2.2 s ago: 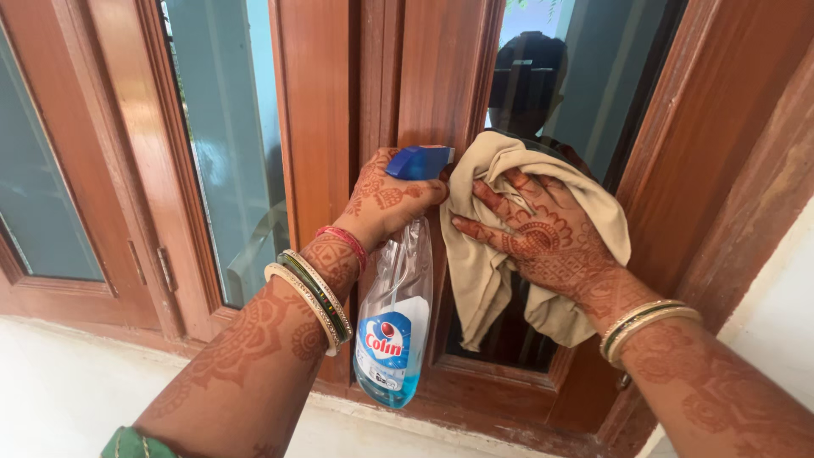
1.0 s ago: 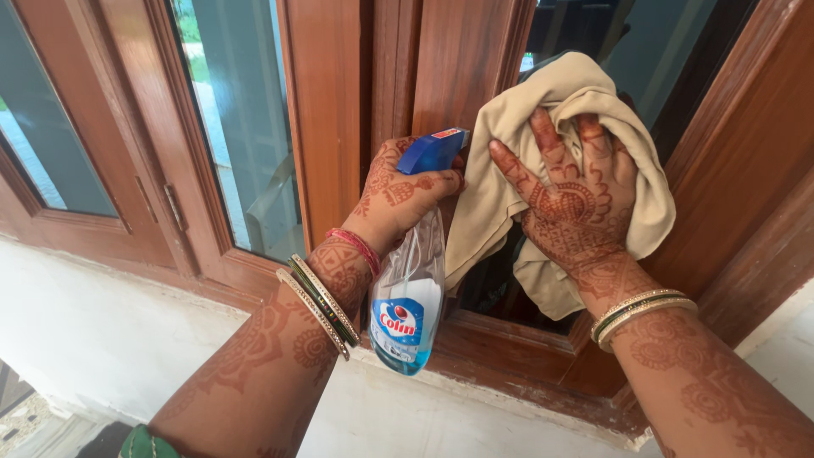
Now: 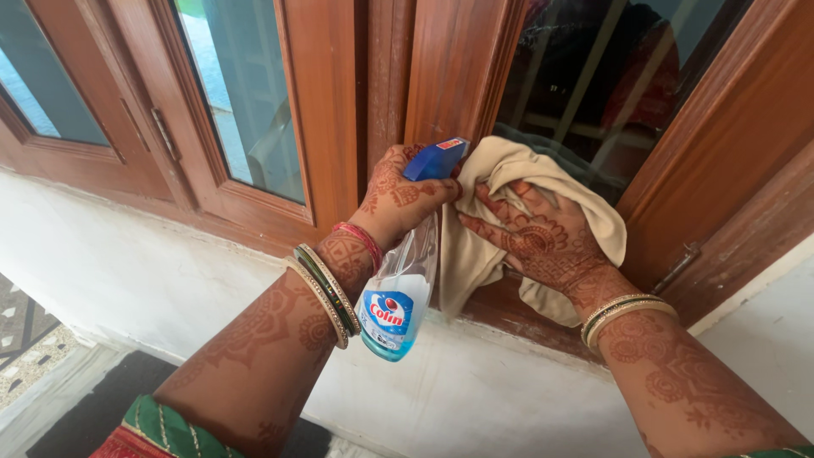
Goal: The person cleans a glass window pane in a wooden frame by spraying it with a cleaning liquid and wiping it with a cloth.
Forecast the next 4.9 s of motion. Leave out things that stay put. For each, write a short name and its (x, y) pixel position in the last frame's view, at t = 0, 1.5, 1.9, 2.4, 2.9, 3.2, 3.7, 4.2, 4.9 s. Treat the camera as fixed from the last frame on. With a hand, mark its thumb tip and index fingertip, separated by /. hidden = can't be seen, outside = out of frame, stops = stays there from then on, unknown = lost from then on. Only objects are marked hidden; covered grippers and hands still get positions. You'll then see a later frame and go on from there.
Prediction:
Colin spray bottle with blue trigger: (404, 258) (304, 289) (165, 309) outside outside outside outside outside outside
beige cleaning cloth: (528, 223) (413, 218) (278, 224) outside outside outside outside outside outside
left hand: (456, 188)/(436, 160) (311, 213)/(294, 168) (168, 213)/(159, 177) outside outside outside outside outside outside
right hand: (499, 245)/(463, 217) (438, 187)/(390, 137) (289, 191)/(239, 134) outside outside outside outside outside outside

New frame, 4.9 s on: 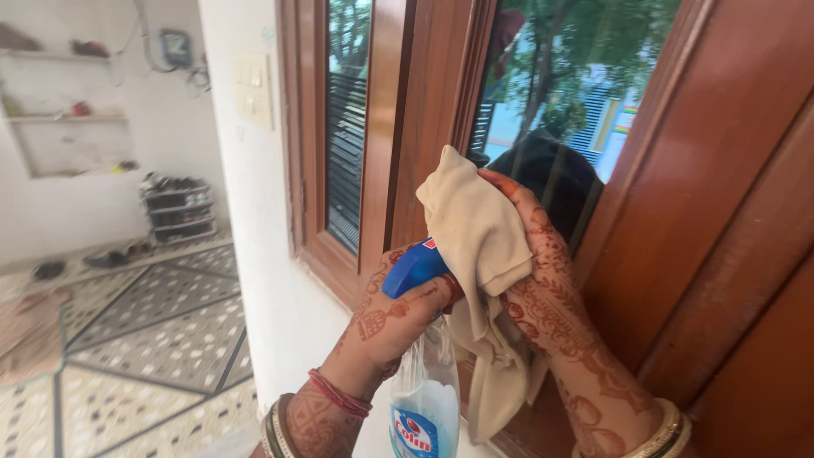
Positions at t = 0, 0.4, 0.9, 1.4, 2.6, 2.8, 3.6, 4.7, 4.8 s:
Colin spray bottle with blue trigger: (424, 366) (369, 302) (377, 263) (390, 269) (389, 220) (385, 200) (404, 203) (418, 273) (430, 277)
beige cleaning cloth: (483, 274) (450, 213) (490, 155) (535, 141) (551, 129) (561, 73) (571, 31) (696, 37) (683, 61)
left hand: (448, 284)/(448, 264) (391, 228)/(403, 212) (405, 186)/(399, 171) (418, 189)/(403, 167) (425, 140)/(423, 125) (426, 112)/(428, 104) (443, 96)/(462, 91) (458, 171)/(469, 150) (477, 176)/(488, 178)
right hand: (500, 210)/(481, 173) (433, 196)/(458, 123) (503, 110)/(485, 56) (509, 143)/(474, 82) (534, 152)/(477, 126) (550, 89)/(492, 66) (565, 81)/(500, 17) (667, 29)/outside (656, 74)/outside

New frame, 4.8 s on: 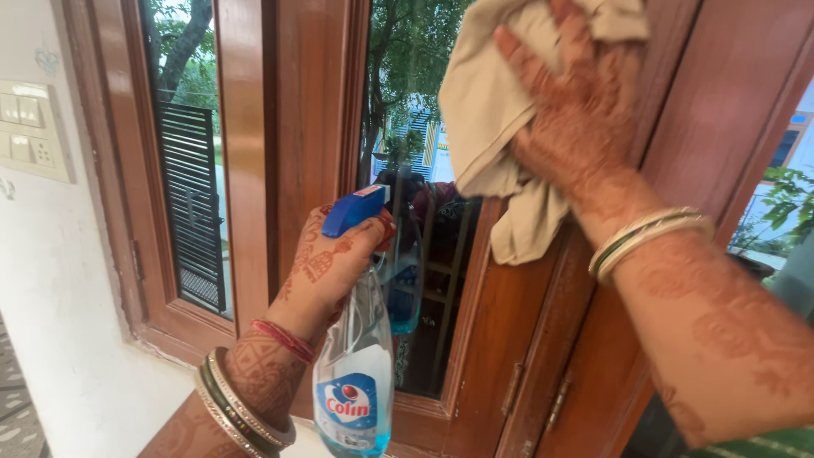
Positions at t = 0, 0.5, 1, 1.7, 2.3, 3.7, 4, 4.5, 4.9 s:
Colin spray bottle with blue trigger: (355, 331) (410, 340) (429, 356) (514, 380) (645, 429) (671, 432) (667, 440) (671, 438) outside
beige cleaning cloth: (528, 114) (507, 184) (521, 258) outside outside outside outside outside outside
left hand: (383, 220)/(391, 219) (440, 232)/(448, 230) (474, 246)/(479, 254) (576, 289)/(577, 277) (750, 345)/(721, 328) (796, 339)/(720, 337) (805, 339)/(718, 329) (806, 334)/(713, 321) (811, 362)/(716, 344)
right hand: (509, 123)/(503, 33) (487, 227)/(468, 147) (533, 264)/(469, 252) outside outside outside outside outside outside

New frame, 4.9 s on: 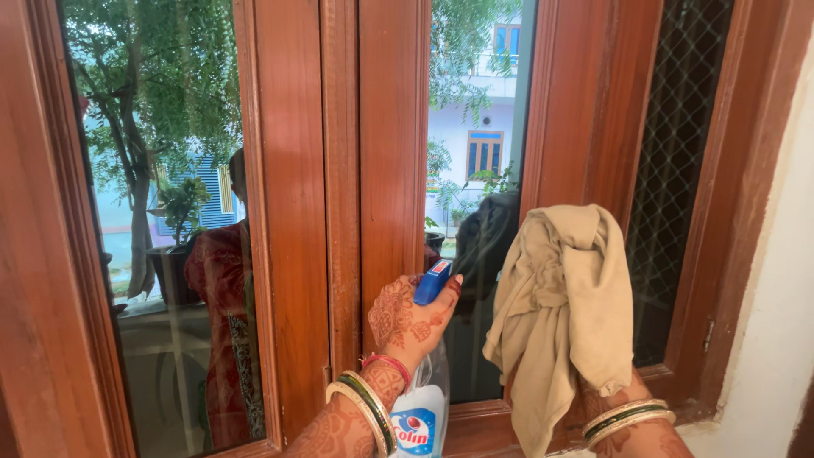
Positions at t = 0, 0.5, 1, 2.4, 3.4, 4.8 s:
Colin spray bottle with blue trigger: (424, 375) (420, 392) (419, 394) (418, 392) (374, 370) (380, 359)
beige cleaning cloth: (560, 318) (552, 331) (553, 334) (544, 343) (450, 314) (465, 271)
left hand: (463, 282)/(431, 291) (470, 293)/(433, 296) (464, 294)/(426, 291) (461, 294)/(435, 297) (408, 279)/(390, 283) (406, 275)/(387, 278)
right hand: (564, 249)/(590, 203) (559, 250)/(585, 202) (557, 255)/(584, 204) (548, 273)/(568, 222) (434, 295)/(460, 248) (464, 270)/(445, 216)

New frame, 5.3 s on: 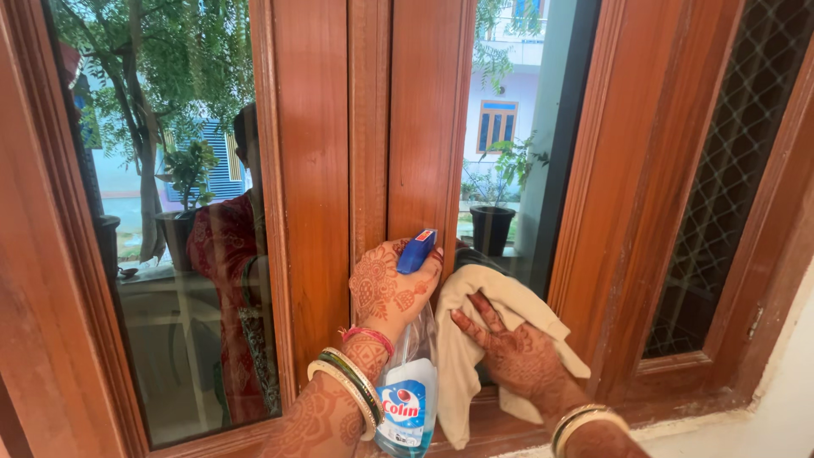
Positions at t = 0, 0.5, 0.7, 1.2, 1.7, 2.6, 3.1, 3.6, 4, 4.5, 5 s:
Colin spray bottle with blue trigger: (410, 349) (412, 346) (411, 346) (408, 355) (408, 365) (400, 371) (398, 368) (400, 367) (402, 367) (400, 369) (396, 363)
beige cleaning cloth: (499, 343) (528, 243) (522, 227) (496, 298) (492, 349) (529, 329) (495, 343) (524, 312) (535, 241) (502, 295) hidden
left hand: (439, 253)/(417, 254) (439, 254)/(417, 252) (438, 253)/(419, 250) (438, 257)/(418, 254) (434, 272)/(418, 265) (434, 278)/(414, 274) (434, 274)/(412, 270) (435, 275)/(413, 268) stops
right hand: (499, 346)/(460, 304) (532, 254)/(484, 205) (514, 232)/(485, 168) (488, 306)/(473, 244) (483, 352)/(465, 295) (527, 335)/(503, 268) (489, 351)/(466, 288) (524, 330)/(480, 265) (526, 254)/(509, 172) (491, 318)/(473, 243) unknown

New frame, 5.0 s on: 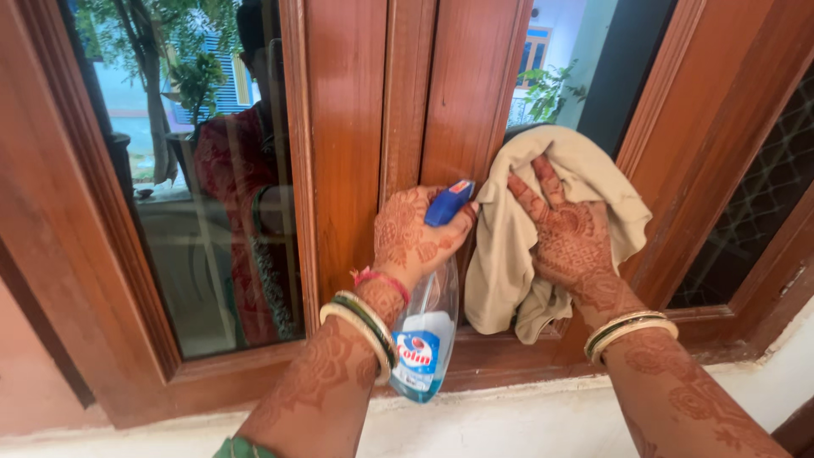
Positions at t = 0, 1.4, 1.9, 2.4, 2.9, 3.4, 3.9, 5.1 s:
Colin spray bottle with blue trigger: (427, 299) (416, 292) (441, 263) (451, 315) (439, 372) (437, 363) (439, 367) (458, 355)
beige cleaning cloth: hidden (554, 168) (573, 183) (564, 235) (546, 306) (553, 260) (557, 281) (578, 289)
left hand: (477, 206)/(451, 196) (469, 203)/(444, 194) (501, 159)/(455, 154) (511, 225)/(459, 208) (485, 315)/(442, 280) (482, 305)/(476, 280) (486, 308)/(452, 280) (508, 280)/(466, 264)

